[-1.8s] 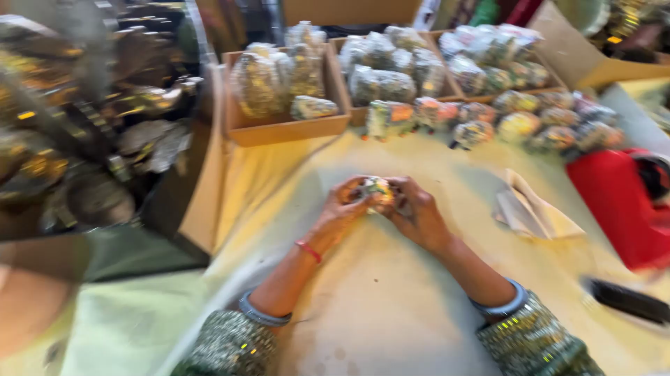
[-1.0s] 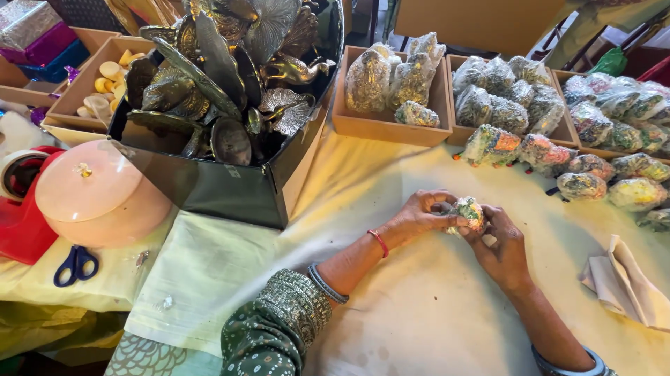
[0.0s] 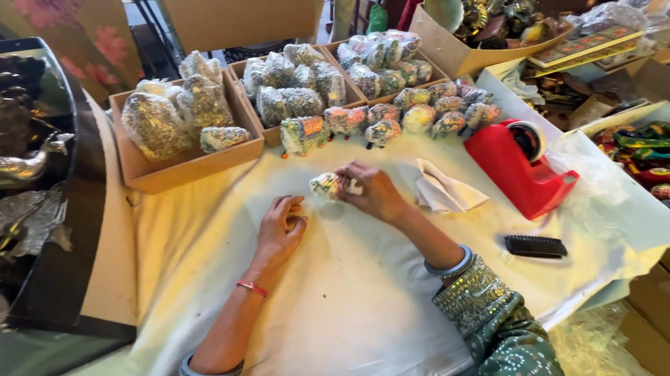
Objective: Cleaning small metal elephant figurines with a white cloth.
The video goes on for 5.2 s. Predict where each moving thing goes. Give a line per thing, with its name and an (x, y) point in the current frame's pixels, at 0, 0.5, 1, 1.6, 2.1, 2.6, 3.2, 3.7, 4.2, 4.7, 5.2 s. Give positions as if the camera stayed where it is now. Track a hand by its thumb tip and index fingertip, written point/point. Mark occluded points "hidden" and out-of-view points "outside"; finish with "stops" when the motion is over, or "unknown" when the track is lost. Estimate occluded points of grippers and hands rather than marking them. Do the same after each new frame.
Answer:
bubble-wrapped yellow-green elephant figurine: (328, 186) (417, 138) (421, 139) (420, 138) (415, 136) (413, 136) (413, 136) (412, 134) stops
left hand: (303, 218)/(302, 198) (304, 221)/(307, 210) (303, 224)/(307, 213) stops
right hand: (337, 195)/(336, 173) (421, 152)/(423, 131) (427, 149)/(429, 127) (421, 146)/(439, 137) (416, 148)/(430, 138) (414, 150)/(429, 138) (414, 148)/(426, 137) (411, 147)/(424, 136) (411, 145)/(420, 128) (428, 139)/(447, 129) (435, 135)/(451, 110)

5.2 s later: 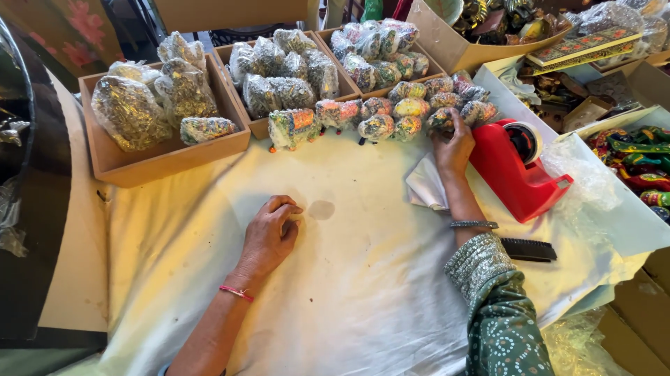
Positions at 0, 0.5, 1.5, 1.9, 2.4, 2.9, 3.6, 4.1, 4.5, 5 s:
green and black painted elephant figurine: hidden hidden hidden hidden hidden hidden (660, 186) (660, 186) (655, 184) outside
right hand: (431, 132)/(449, 108) (438, 135)/(449, 105) (401, 142)/(414, 134) (401, 137)/(415, 116) (400, 138)/(416, 115) (407, 158)/(425, 130) (486, 185)/(490, 167) outside (650, 187)/outside outside

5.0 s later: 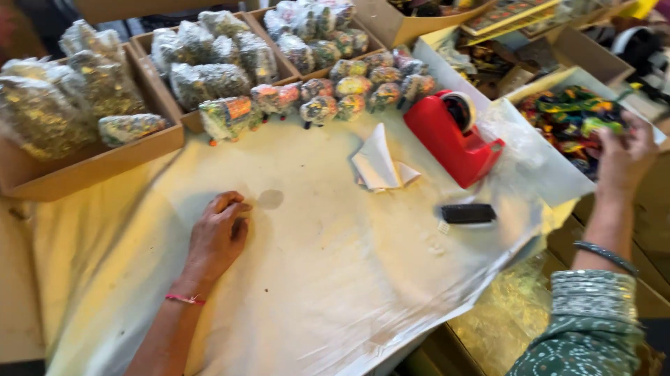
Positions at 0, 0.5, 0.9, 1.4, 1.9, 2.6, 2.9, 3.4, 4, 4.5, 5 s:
green and black painted elephant figurine: (607, 128) (403, 163) (298, 200) (264, 207) (256, 206) (242, 211) (243, 209) (245, 207) (242, 202) (255, 194) (245, 199)
white cloth: (380, 163) (380, 163) (380, 163) (380, 163) (371, 163) (245, 205) (243, 206) (262, 204) (247, 203) (283, 186) (263, 203)
left hand: (245, 223)/(248, 210) (243, 221)/(245, 210) (261, 229)/(247, 194) (262, 225)/(254, 198) (260, 219)/(253, 204) (256, 219)/(250, 204) (253, 220)/(247, 208) (257, 219)/(247, 208) (251, 212)/(242, 205) (246, 200)/(237, 196) (248, 200)/(241, 196)
right hand: (603, 132)/(621, 116) (416, 155)/(407, 132) (294, 180)/(299, 176) (274, 202)/(268, 193) (368, 180)/(378, 139) (269, 217)/(252, 192) (255, 214)/(242, 192) (267, 209)/(267, 192) (257, 213)/(250, 190) (285, 168)/(284, 170) (263, 206)/(265, 189)

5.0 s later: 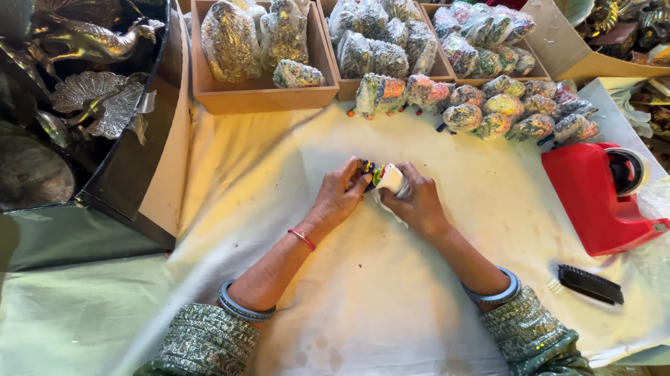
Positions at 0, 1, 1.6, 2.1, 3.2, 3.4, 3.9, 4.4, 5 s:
white cloth: (392, 184) (392, 178) (405, 178) (395, 186) (396, 174) (379, 182) (395, 173) (394, 174) (389, 184)
left hand: (370, 177)/(364, 172) (371, 182)/(372, 173) (361, 167)/(359, 158) (383, 183)/(368, 149) (372, 186)/(369, 165) (367, 190)/(369, 169) (375, 187)/(367, 174) (358, 161)/(367, 161) (364, 163)/(374, 158)
right hand: (383, 187)/(389, 173) (388, 191)/(390, 175) (407, 167)/(401, 170) (390, 184)/(392, 175) (391, 184)/(391, 169) (381, 208)/(366, 177) (393, 176)/(388, 158) (393, 182)/(396, 156) (379, 185)/(381, 168)

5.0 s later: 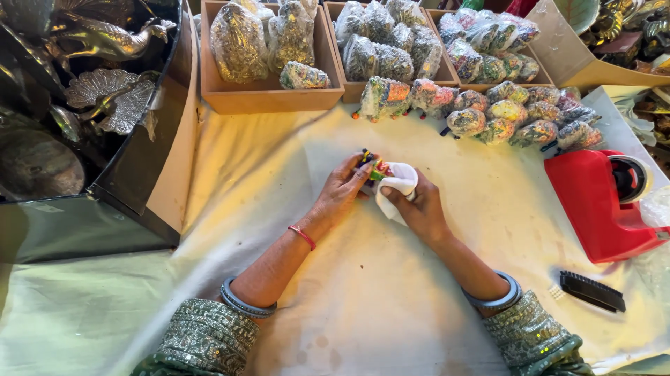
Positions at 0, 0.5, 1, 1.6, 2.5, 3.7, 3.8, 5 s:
green and black painted elephant figurine: (377, 169) (378, 173) (377, 169) (378, 186) (370, 180) (377, 181) (377, 181) (363, 166)
white cloth: (397, 188) (396, 194) (377, 200) (404, 190) (390, 190) (399, 197) (399, 196) (378, 177)
left hand: (371, 167)/(381, 162) (382, 185)/(380, 155) (372, 193)/(378, 160) (381, 202)/(384, 155) (371, 192)/(374, 147) (375, 191)/(380, 163) (377, 191)/(380, 166) (365, 175)/(363, 157)
right hand: (386, 188)/(388, 172) (394, 194)/(392, 183) (393, 209)/(371, 180) (396, 185)/(392, 172) (400, 199)/(388, 177) (395, 185)/(391, 173) (401, 186)/(395, 171) (392, 194)/(379, 164)

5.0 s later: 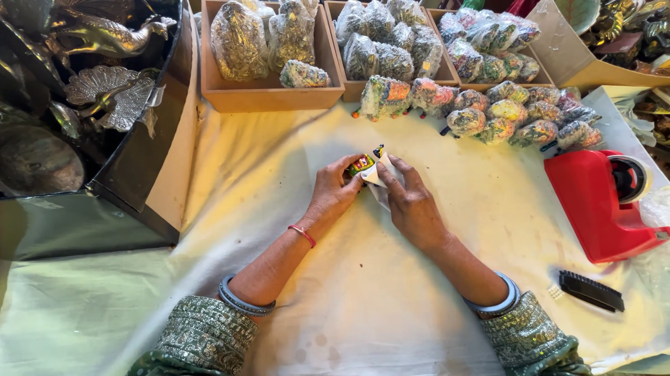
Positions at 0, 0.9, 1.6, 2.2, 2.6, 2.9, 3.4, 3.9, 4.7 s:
green and black painted elephant figurine: (362, 165) (361, 163) (374, 179) (376, 177) (377, 178) (377, 179) (375, 176) (374, 168) (370, 171)
white cloth: (378, 176) (378, 185) (396, 186) (402, 190) (396, 193) (394, 193) (392, 198) (401, 194) (404, 191)
left hand: (365, 174)/(363, 156) (363, 169)/(359, 153) (380, 188)/(378, 168) (380, 188)/(377, 169) (381, 189)/(379, 169) (379, 190)/(380, 170) (378, 188)/(377, 169) (373, 176)/(373, 160) (374, 184)/(371, 162)
right hand: (392, 193)/(378, 163) (391, 196)/(377, 175) (399, 182)/(403, 172) (406, 178)/(413, 171) (399, 180)/(398, 167) (397, 184)/(397, 174) (394, 192)/(390, 183) (395, 184)/(396, 161) (408, 171)/(414, 161)

